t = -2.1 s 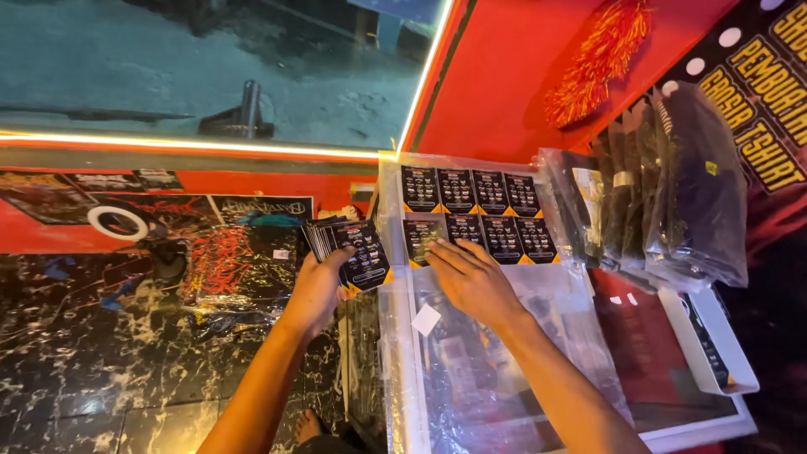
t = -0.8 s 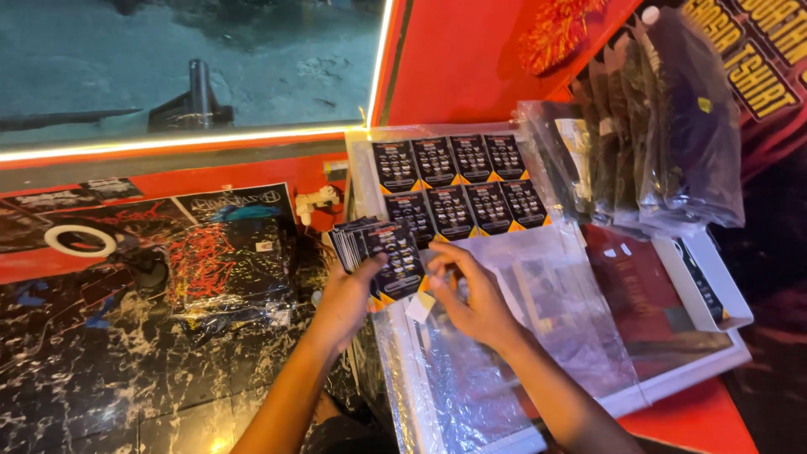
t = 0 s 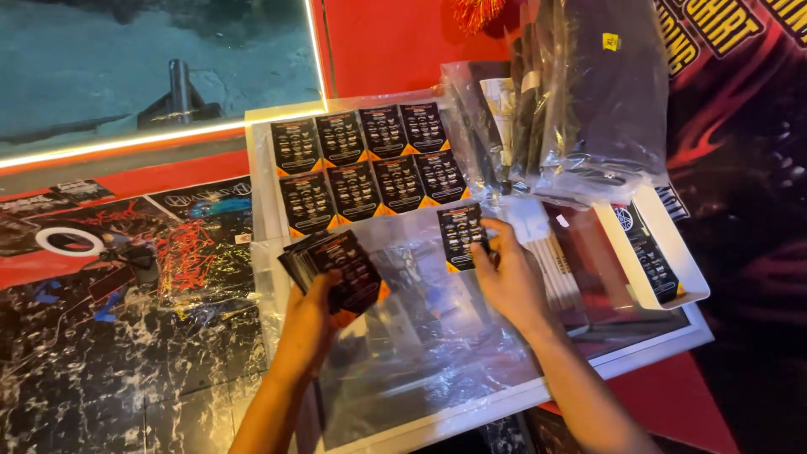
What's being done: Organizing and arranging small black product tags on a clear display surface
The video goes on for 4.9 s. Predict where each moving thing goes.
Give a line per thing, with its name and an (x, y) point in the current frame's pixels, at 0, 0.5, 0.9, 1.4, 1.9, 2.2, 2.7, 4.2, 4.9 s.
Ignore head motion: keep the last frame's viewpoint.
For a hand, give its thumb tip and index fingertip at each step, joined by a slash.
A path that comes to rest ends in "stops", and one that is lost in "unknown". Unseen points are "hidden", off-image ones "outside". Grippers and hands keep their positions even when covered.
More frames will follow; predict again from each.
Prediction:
stack of black product tags: (338, 274) (320, 283) (345, 276) (329, 276) (307, 276) (303, 275) (301, 274) (252, 287) (215, 297)
left hand: (344, 259)/(341, 264) (321, 284)/(322, 276) (347, 273)/(350, 276) (337, 271)/(338, 271) (313, 272)/(319, 270) (309, 274)/(313, 279) (309, 270)/(309, 274) (247, 282)/(259, 284) (211, 292)/(219, 288)
right hand: (476, 250)/(484, 225) (475, 245)/(476, 232) (442, 277)/(441, 260) (431, 251)/(442, 242) (420, 251)/(440, 245) (400, 264)/(407, 244) (395, 262)/(404, 242) (342, 270)/(352, 262) (330, 273)/(331, 249)

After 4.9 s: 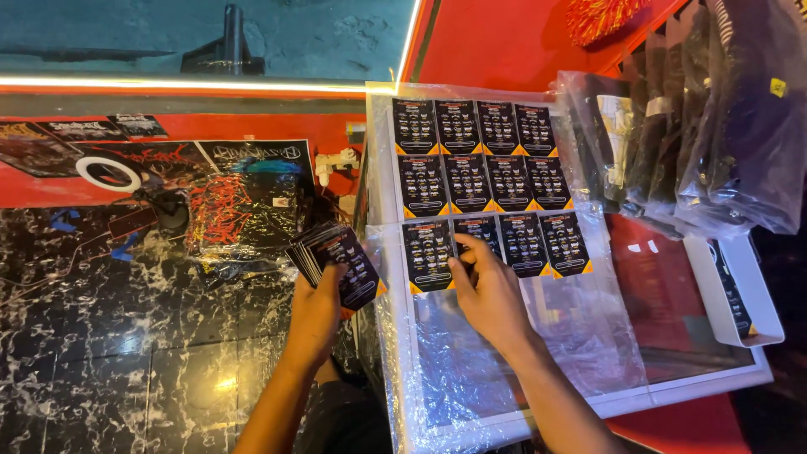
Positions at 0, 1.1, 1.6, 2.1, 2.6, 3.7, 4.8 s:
stack of black product tags: (338, 267) (344, 272) (339, 279) (346, 281) (376, 298) (390, 314) (446, 313)
left hand: (337, 263)/(340, 259) (350, 274)/(358, 247) (356, 271)/(353, 266) (347, 280)/(348, 276) (374, 301)/(379, 292) (398, 309)/(406, 283) (449, 311)/(463, 295)
right hand: (454, 263)/(455, 240) (462, 335)/(470, 331) (448, 336)/(470, 326) (450, 336)/(472, 330) (465, 331)/(481, 329) (504, 326)/(524, 329) (572, 324)/(576, 342)

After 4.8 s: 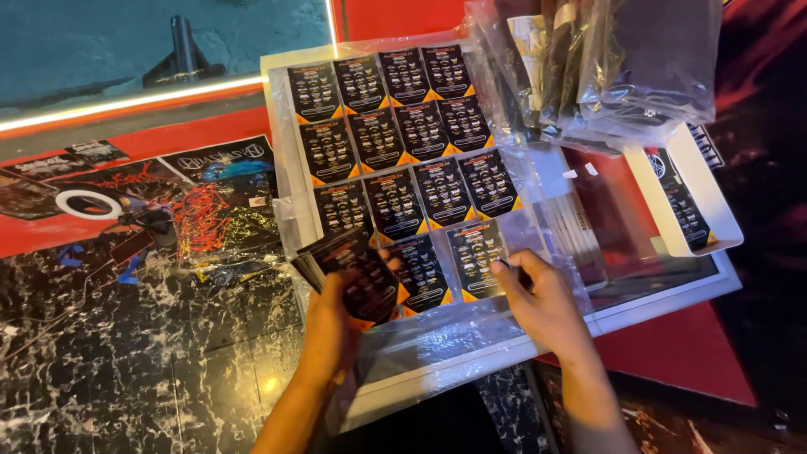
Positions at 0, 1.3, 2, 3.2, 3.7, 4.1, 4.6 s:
stack of black product tags: (353, 275) (403, 330) (402, 333) (406, 298) (402, 308) (409, 314) (408, 316)
left hand: (353, 272)/(372, 255) (412, 325)/(430, 313) (410, 330)/(426, 313) (414, 280)/(405, 280) (399, 303)/(401, 287) (405, 311)/(395, 291) (404, 315)/(392, 295)
right hand: (495, 266)/(505, 283) (484, 282)/(487, 254) (496, 288)/(492, 260) (535, 254)/(552, 254) (548, 248)/(558, 240) (507, 232)/(498, 208) (501, 232)/(492, 206)

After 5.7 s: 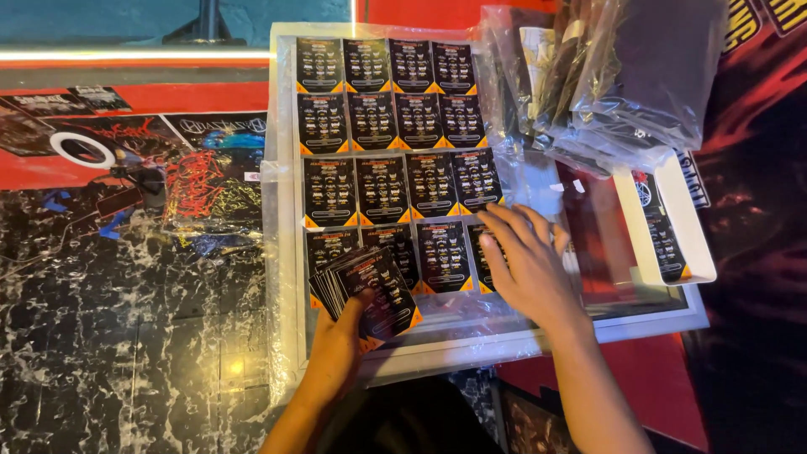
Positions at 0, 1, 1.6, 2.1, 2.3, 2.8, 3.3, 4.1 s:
stack of black product tags: (371, 295) (394, 303) (377, 291) (396, 308) (416, 318) (366, 295) (396, 288) (353, 303)
left hand: (366, 292)/(364, 270) (395, 305)/(403, 298) (375, 288)/(384, 275) (395, 301)/(406, 292) (427, 322)/(431, 304) (364, 287)/(387, 276) (400, 278)/(397, 277) (370, 285)/(370, 282)
right hand: (486, 241)/(479, 217) (445, 326)/(447, 297) (531, 337)/(538, 302) (523, 337)/(533, 307) (442, 383)/(443, 342) (491, 361)/(462, 348) (466, 360)/(461, 332) (412, 376)/(405, 361)

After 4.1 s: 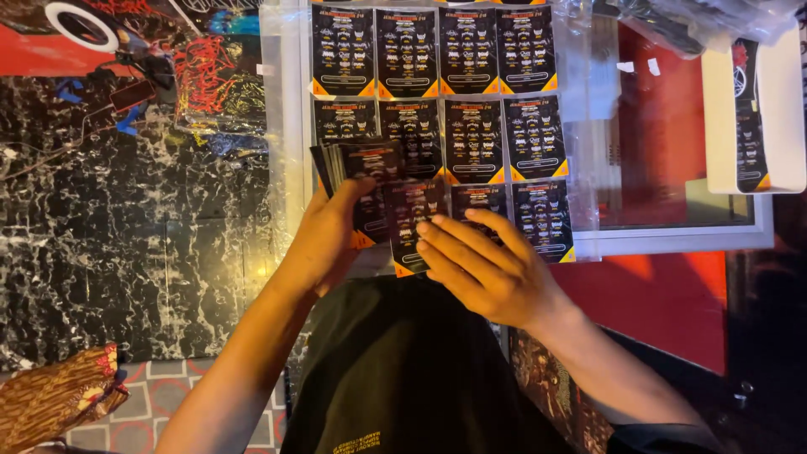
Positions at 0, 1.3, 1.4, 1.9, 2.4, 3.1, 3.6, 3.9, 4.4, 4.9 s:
stack of black product tags: (363, 187) (285, 187) (263, 175) (227, 154) (316, 227) (279, 180) (270, 163) (261, 160) (281, 173) (280, 173)
black product tag: (542, 219) (542, 219) (542, 219) (542, 219) (542, 219) (521, 215) (560, 235) (527, 237) (506, 239) (449, 239)
black product tag: (417, 224) (389, 205) stops
black product tag: hidden (349, 231) (352, 237) (364, 235) (363, 239) (362, 246) stops
left hand: (383, 165)/(384, 166) (301, 194)/(317, 198) (271, 171)/(302, 170) (229, 144)/(267, 141) (302, 199)/(359, 200) (262, 121)/(319, 116) (273, 131)/(300, 120) (265, 135)/(299, 121) (294, 157)/(318, 138) (294, 154)/(316, 131)
right hand: (424, 266)/(418, 249) (345, 257)/(319, 237) (351, 264)/(324, 245) (346, 274)/(331, 240) (291, 273)/(310, 211) (479, 187)/(509, 164) (551, 226)/(587, 229) (517, 221)/(524, 217) (492, 224)/(518, 227) (424, 227)/(451, 217)

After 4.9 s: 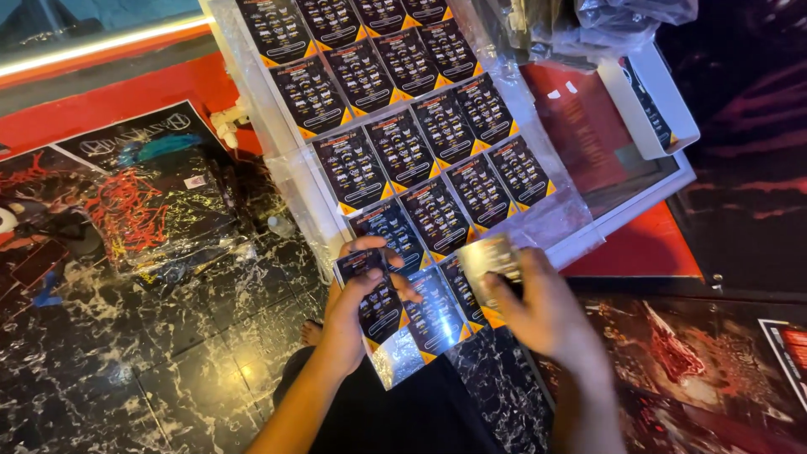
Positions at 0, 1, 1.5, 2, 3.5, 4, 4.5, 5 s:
black product tag: (493, 276) (442, 301) (495, 258) (536, 165) (489, 181) (502, 191) (457, 208) (463, 213)
left hand: (380, 276)/(382, 247) (357, 277)/(360, 244) (362, 271)/(368, 240) (379, 273)/(376, 232) (381, 269)/(381, 233) (379, 270)/(381, 233) (366, 265)/(371, 230) (349, 272)/(360, 240)
right hand: (491, 282)/(501, 262) (439, 312)/(459, 300) (502, 278)/(510, 247) (536, 174)/(557, 163) (498, 196)/(511, 182) (502, 197)/(520, 186) (454, 217)/(470, 182) (476, 226)/(483, 214)

